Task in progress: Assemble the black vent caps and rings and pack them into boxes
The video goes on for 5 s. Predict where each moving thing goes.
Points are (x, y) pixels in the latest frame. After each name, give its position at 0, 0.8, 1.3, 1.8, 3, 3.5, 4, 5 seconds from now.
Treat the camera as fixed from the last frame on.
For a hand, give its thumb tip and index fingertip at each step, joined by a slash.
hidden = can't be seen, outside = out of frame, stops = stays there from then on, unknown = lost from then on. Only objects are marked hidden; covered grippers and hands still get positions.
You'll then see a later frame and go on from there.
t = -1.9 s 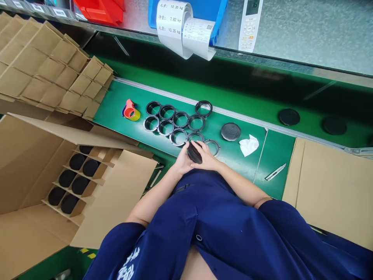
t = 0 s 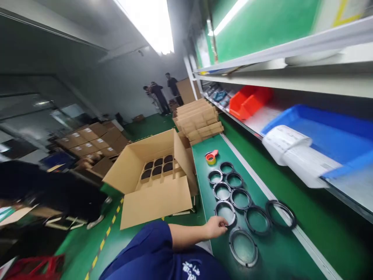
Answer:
black louvered vent cap: hidden (233, 211) (225, 222) (226, 223) (245, 243) stops
black louvered vent cap: hidden hidden hidden hidden hidden outside (282, 236) (215, 215)
left hand: (230, 231)/(230, 228) (218, 190)/(238, 203) (212, 199)/(233, 209) (217, 200)/(234, 213) (215, 213)/(220, 216) (214, 218)/(217, 216) (256, 241)/(254, 212) (207, 193)/(223, 203)

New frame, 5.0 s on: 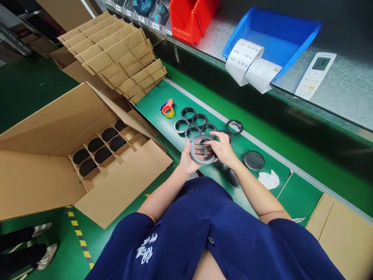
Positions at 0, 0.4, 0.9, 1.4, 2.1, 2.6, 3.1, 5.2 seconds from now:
black louvered vent cap: (222, 156) (222, 156) (221, 157) (220, 158) (221, 156) (222, 163) (137, 157) hidden
black louvered vent cap: (204, 149) (205, 149) (210, 149) (234, 130) (240, 143) (252, 134) (203, 149) hidden
black plastic ring: (234, 127) (234, 127) (234, 127) (234, 127) (239, 133) (243, 138) (193, 154) hidden
left hand: (189, 138)/(206, 138) (191, 138)/(208, 139) (204, 138)/(217, 143) (223, 152)/(221, 145) (220, 156)/(220, 147) (221, 170)/(236, 167) (148, 163)/(135, 149) (161, 152)/(162, 143)
right hand: (212, 143)/(204, 144) (226, 138)/(211, 138) (206, 157)/(210, 136) (227, 132)/(236, 121) (234, 142)/(242, 132) (241, 143)/(258, 124) (196, 157)/(202, 139) (224, 169)/(235, 161)

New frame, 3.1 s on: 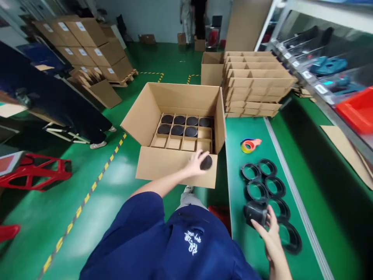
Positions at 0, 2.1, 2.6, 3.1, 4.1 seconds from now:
black louvered vent cap: hidden outside outside (245, 237) (185, 145)
black louvered vent cap: (205, 162) hidden (161, 139) stops
black louvered vent cap: (260, 215) hidden hidden (205, 133) (205, 133)
black vent cap with ring: outside outside outside (226, 181) (176, 151)
left hand: (206, 173)/(208, 153) (222, 175)/(228, 167) outside (223, 196)/(234, 176) (181, 154)/(183, 145)
right hand: (253, 219)/(269, 206) (265, 263)/(285, 272) outside (239, 243)/(253, 221) (183, 153)/(183, 147)

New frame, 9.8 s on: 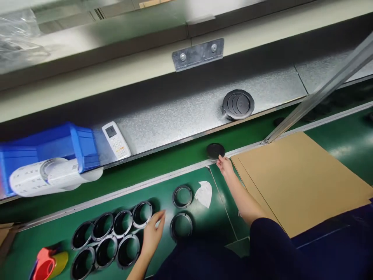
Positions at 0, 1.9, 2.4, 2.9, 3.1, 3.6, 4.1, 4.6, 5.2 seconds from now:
black louvered vent cap: (216, 151) hidden hidden outside outside outside outside (159, 251) (182, 198)

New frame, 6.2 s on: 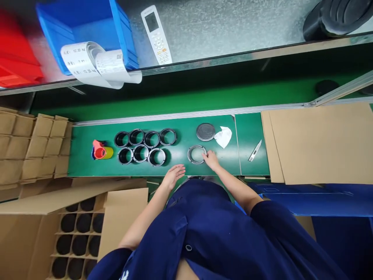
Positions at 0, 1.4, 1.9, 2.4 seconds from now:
black plastic ring: (197, 154) (188, 162) stops
left hand: (183, 167)/(183, 166) (197, 192)/(199, 192) (207, 207)/(204, 204) (176, 200)/(176, 200)
right hand: (203, 153)/(206, 156) (284, 197)/(280, 199) unknown

